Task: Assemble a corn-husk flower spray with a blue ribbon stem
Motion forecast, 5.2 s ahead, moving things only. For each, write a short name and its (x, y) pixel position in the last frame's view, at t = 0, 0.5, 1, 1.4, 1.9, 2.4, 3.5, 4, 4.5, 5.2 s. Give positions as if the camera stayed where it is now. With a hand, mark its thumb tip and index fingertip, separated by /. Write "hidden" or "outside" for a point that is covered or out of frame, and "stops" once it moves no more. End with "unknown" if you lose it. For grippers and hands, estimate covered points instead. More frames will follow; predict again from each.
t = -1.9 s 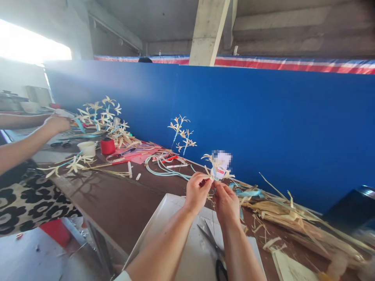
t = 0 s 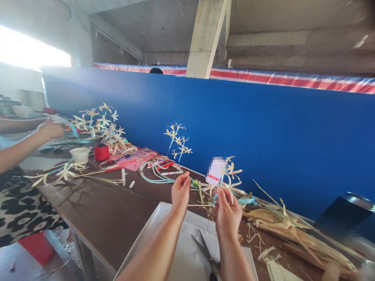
corn-husk flower spray with blue stem: (224, 180) (215, 183) (205, 181) (204, 182) (204, 181) stops
left hand: (191, 177)/(189, 172) (199, 179)/(200, 179) (202, 181)/(203, 181) (200, 181)/(202, 184) (200, 181)/(202, 182) (202, 187)/(203, 183) (203, 185)/(201, 185) stops
right hand: (219, 188)/(219, 188) (213, 191)/(212, 191) (207, 193)/(208, 190) (206, 194)/(206, 191) (206, 193)/(205, 191) (208, 192)/(207, 191) (206, 194)/(204, 192) (206, 192)/(206, 194) stops

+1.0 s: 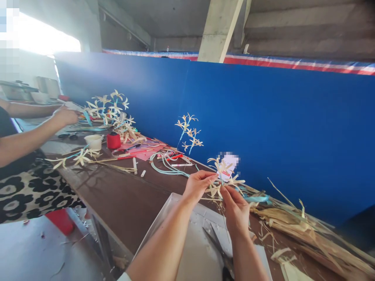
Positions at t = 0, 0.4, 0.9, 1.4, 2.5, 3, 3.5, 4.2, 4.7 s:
left hand: (219, 176)/(218, 176) (216, 176)/(217, 179) (217, 176)/(217, 177) (219, 182)/(219, 178) (219, 180)/(217, 180) (218, 181)/(220, 182) (219, 182)/(219, 184) (220, 181)/(218, 182) (221, 178)/(216, 180)

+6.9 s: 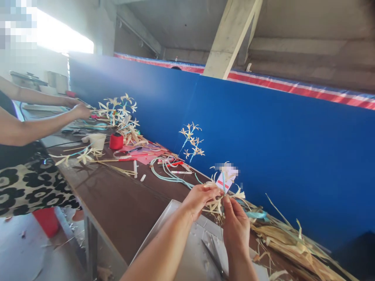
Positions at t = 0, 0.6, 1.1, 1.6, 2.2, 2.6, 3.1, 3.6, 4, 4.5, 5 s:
corn-husk flower spray with blue stem: (224, 185) (257, 192) (259, 193) (251, 187) (248, 184) (243, 180) (224, 168) (225, 165) (217, 166) (224, 165) (218, 164)
left hand: (222, 190)/(223, 192) (241, 210)/(240, 213) (249, 221)/(244, 226) (241, 212)/(240, 221) (239, 209)/(237, 218) (233, 203)/(234, 209) (222, 193)/(223, 195) (214, 182)/(211, 192) (219, 184)/(218, 184) (224, 190)/(226, 191) (220, 188)/(220, 189)
right hand: (225, 200)/(223, 197) (252, 203)/(247, 194) (254, 204)/(249, 197) (245, 203)/(241, 198) (244, 202)/(237, 195) (237, 201)/(232, 196) (223, 203)/(220, 198) (225, 203)/(225, 200) (221, 203)/(220, 200) (222, 203)/(222, 199) (217, 202)/(217, 195)

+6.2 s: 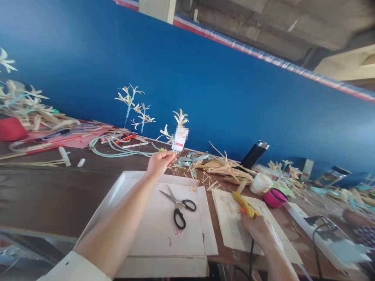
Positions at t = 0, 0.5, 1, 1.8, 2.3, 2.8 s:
yellow hot glue gun: (247, 208) (255, 191) (221, 171) (201, 161) stops
right hand: (241, 210)/(247, 221) (245, 200)/(251, 199) (218, 182)/(221, 193) (197, 168)/(198, 186) (195, 168)/(193, 174) (195, 168)/(194, 173)

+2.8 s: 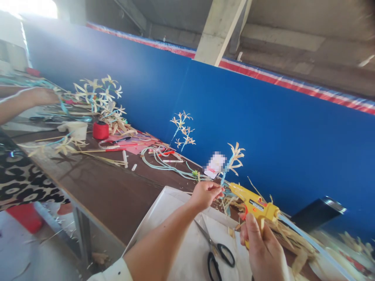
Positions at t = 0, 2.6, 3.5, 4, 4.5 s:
corn-husk flower spray with blue stem: (229, 164) (226, 168) (229, 168) (229, 168) (212, 156)
yellow hot glue gun: (258, 207) outside (309, 279) (295, 269) (295, 269)
left hand: (223, 189)/(224, 191) (222, 190)/(223, 192) (223, 191)/(225, 194) (222, 191)/(224, 194) (212, 179)/(213, 180)
right hand: (250, 216)/(242, 218) outside unknown

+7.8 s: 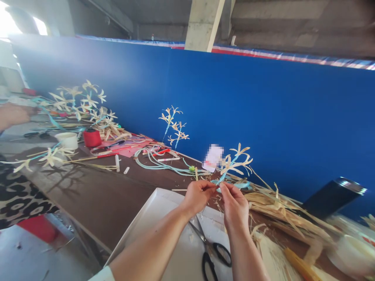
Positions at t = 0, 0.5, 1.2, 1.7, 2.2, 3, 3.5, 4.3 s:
corn-husk flower spray with blue stem: (230, 165) (224, 162) (220, 156) (222, 158) (208, 153) (223, 160) (218, 158) (220, 161)
left hand: (218, 187)/(220, 190) (213, 186)/(216, 188) (213, 181)/(215, 184) (212, 183)/(214, 183) (201, 177)/(203, 175) (215, 184)/(215, 182) (208, 181)/(209, 180) (209, 182)/(209, 180)
right hand: (222, 184)/(220, 183) (220, 184)/(218, 181) (225, 184)/(238, 175) (220, 186)/(230, 173) (216, 189)/(219, 176) (219, 183)/(220, 175) (210, 186)/(212, 174) (214, 185)/(224, 173)

